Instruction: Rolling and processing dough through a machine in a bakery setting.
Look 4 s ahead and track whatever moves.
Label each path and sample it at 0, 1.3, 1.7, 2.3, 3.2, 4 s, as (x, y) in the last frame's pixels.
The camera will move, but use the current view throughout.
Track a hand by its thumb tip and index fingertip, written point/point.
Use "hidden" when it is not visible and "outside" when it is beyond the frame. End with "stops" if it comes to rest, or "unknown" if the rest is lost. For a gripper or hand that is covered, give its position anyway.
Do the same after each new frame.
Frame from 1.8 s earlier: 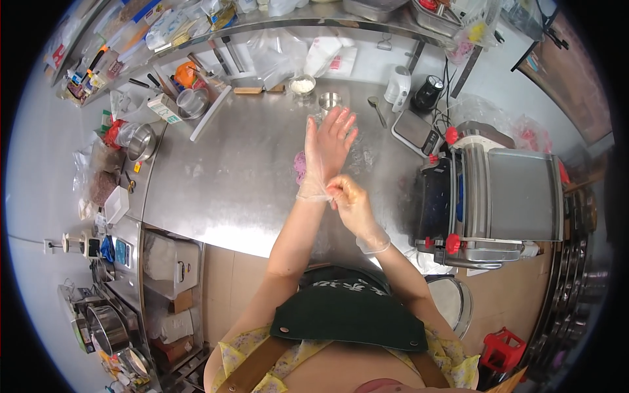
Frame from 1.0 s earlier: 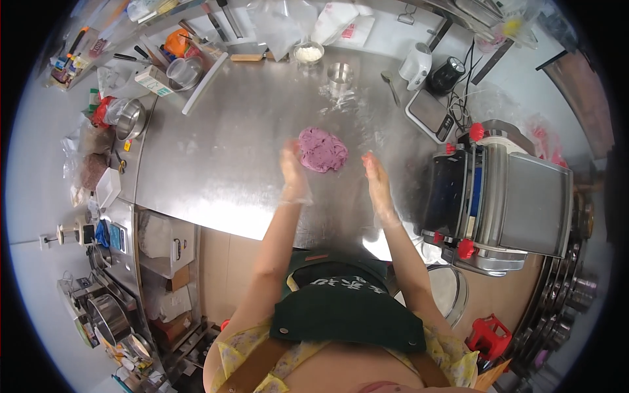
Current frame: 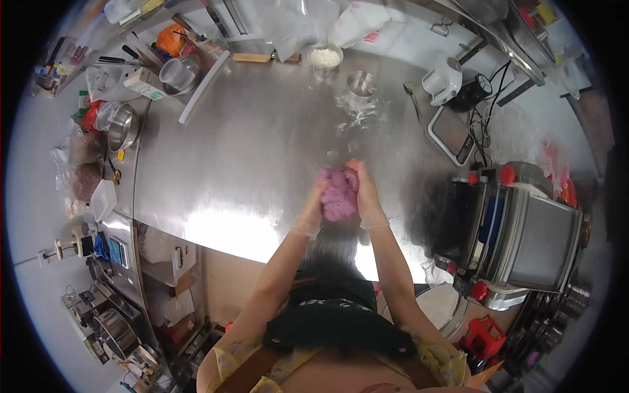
purple dough: (338, 193) (271, 191) (233, 204) (263, 197) (316, 185) (321, 181)
small bowl of flour: (324, 58) (314, 97) stops
left hand: (325, 181)/(335, 177) (256, 186)/(281, 184) (211, 201)/(235, 189) unknown
right hand: (362, 164)/(350, 163) (325, 107)/(326, 104) (341, 174)/(337, 169) (321, 214)/(329, 191) (337, 189)/(343, 176) (333, 182)/(345, 163)

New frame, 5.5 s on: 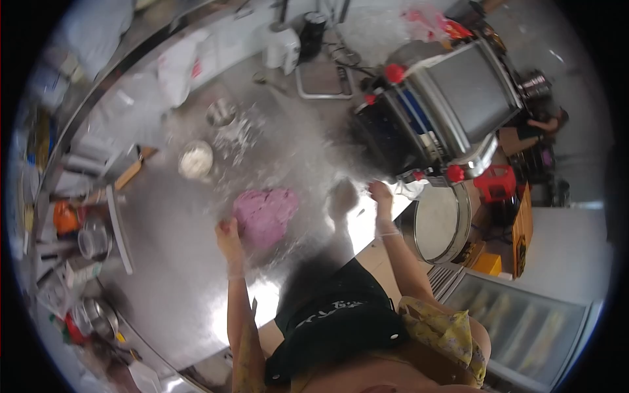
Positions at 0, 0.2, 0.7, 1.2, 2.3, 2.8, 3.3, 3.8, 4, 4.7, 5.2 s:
left hand: (236, 220)/(223, 220) (248, 202)/(225, 201) (381, 91)/(386, 65) (381, 66)/(373, 85) (391, 75)/(375, 82) (391, 73)/(374, 80) (392, 83)/(374, 80) (389, 84)/(376, 72) (389, 68)/(381, 85) (380, 65)/(371, 84) (383, 67)/(376, 85)
right hand: (376, 185)/(372, 180) (461, 193)/(458, 188) (482, 157)/(489, 145) (476, 162)/(484, 149) (478, 160)/(484, 149) stops

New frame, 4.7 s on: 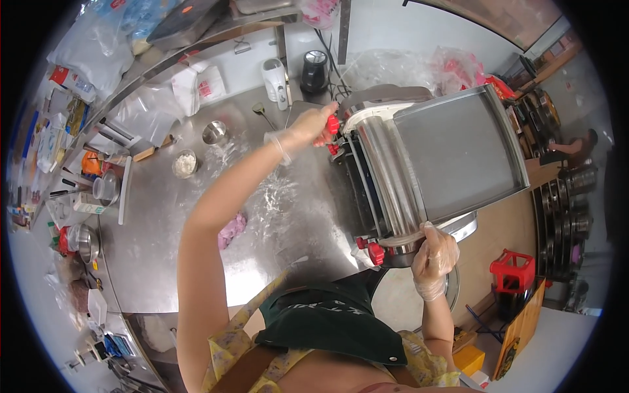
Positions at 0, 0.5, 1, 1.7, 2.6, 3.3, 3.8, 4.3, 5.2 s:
left hand: (339, 109)/(332, 129) (341, 112)/(334, 131) (342, 112)/(339, 131) (340, 113)/(328, 118) (382, 265)/(386, 238) (383, 258)/(375, 234) (387, 249)/(374, 233) (382, 272)/(380, 275) (387, 265)/(380, 242)

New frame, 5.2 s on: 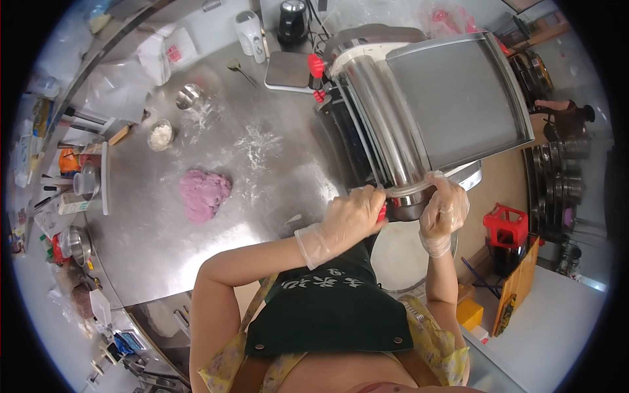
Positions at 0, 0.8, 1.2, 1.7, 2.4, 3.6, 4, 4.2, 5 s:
purple dough: (203, 195) (203, 195) (203, 195) (203, 195) (203, 195) (202, 193) (199, 204) (192, 221) (445, 104)
red adjustment knob: (380, 211) (382, 224) (384, 220) (377, 211) (362, 200) (375, 207) stops
left hand: (388, 219)/(379, 194) (391, 217)/(381, 218) (379, 236)/(391, 208) (387, 230)/(381, 196) (356, 199)/(360, 205) (193, 177)/(203, 178) (197, 196)/(198, 186) (180, 201)/(195, 191) (256, 149)/(262, 136)
right hand: (440, 190)/(440, 174) (447, 200)/(447, 184) (446, 207)/(446, 189) (446, 201)/(445, 186) (426, 183)/(417, 170) (246, 189)/(249, 179) (212, 193)/(226, 192) (199, 217)/(208, 196) (471, 76)/(459, 75)

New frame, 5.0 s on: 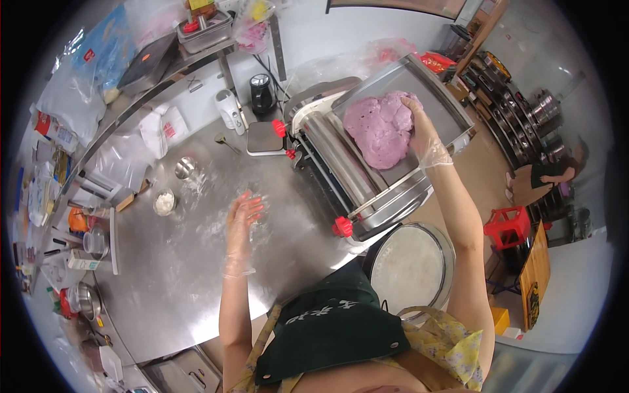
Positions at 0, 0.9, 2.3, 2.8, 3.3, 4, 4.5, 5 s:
purple dough: (380, 129) (361, 140) (359, 157) (341, 171) (317, 181) (294, 195) (288, 203) (271, 213)
left hand: (245, 202)/(249, 192) (293, 176)/(301, 174) (331, 177)/(343, 173) (317, 189)/(326, 187) (302, 202)/(304, 190) (276, 210)/(280, 194) (267, 219)/(271, 203) (255, 233)/(260, 217)
right hand: (402, 98)/(395, 102) (367, 115)/(377, 93) (381, 102)/(388, 86) (380, 101)/(387, 86) (379, 134)/(367, 115) (336, 203)/(325, 189) (349, 195)/(334, 187) (349, 186)/(337, 179)

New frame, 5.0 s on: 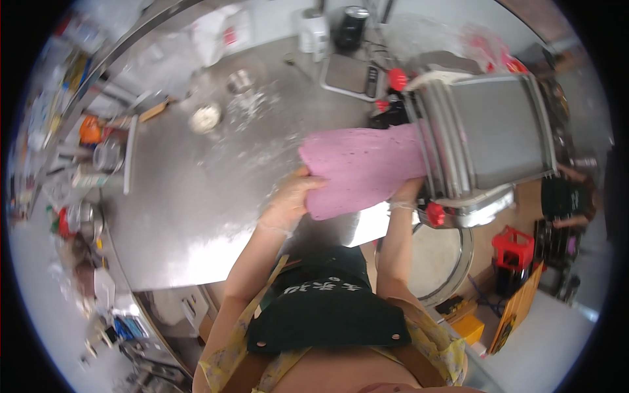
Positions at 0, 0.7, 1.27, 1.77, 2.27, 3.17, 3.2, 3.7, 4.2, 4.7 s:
purple dough: (359, 169) (272, 193) (268, 190) (271, 183) (276, 192) (274, 167) (278, 169) (287, 174) (292, 162) (505, 130)
left hand: (327, 184)/(333, 165) (232, 212)/(236, 199) (287, 191)/(277, 176) (280, 202)/(266, 180) (255, 189)/(246, 184) (285, 235)/(285, 216) (280, 234)/(280, 215) (264, 174)/(252, 163) (272, 166)/(268, 148) (505, 100)/(511, 81)
right hand: (427, 162)/(414, 148) (350, 173)/(339, 171) (304, 180)/(302, 174) (278, 192)/(276, 172) (287, 180)/(296, 175) (304, 183)/(294, 178) (306, 186)/(296, 181) (316, 174)/(326, 165) (309, 185)/(319, 175) (518, 156)/(523, 144)

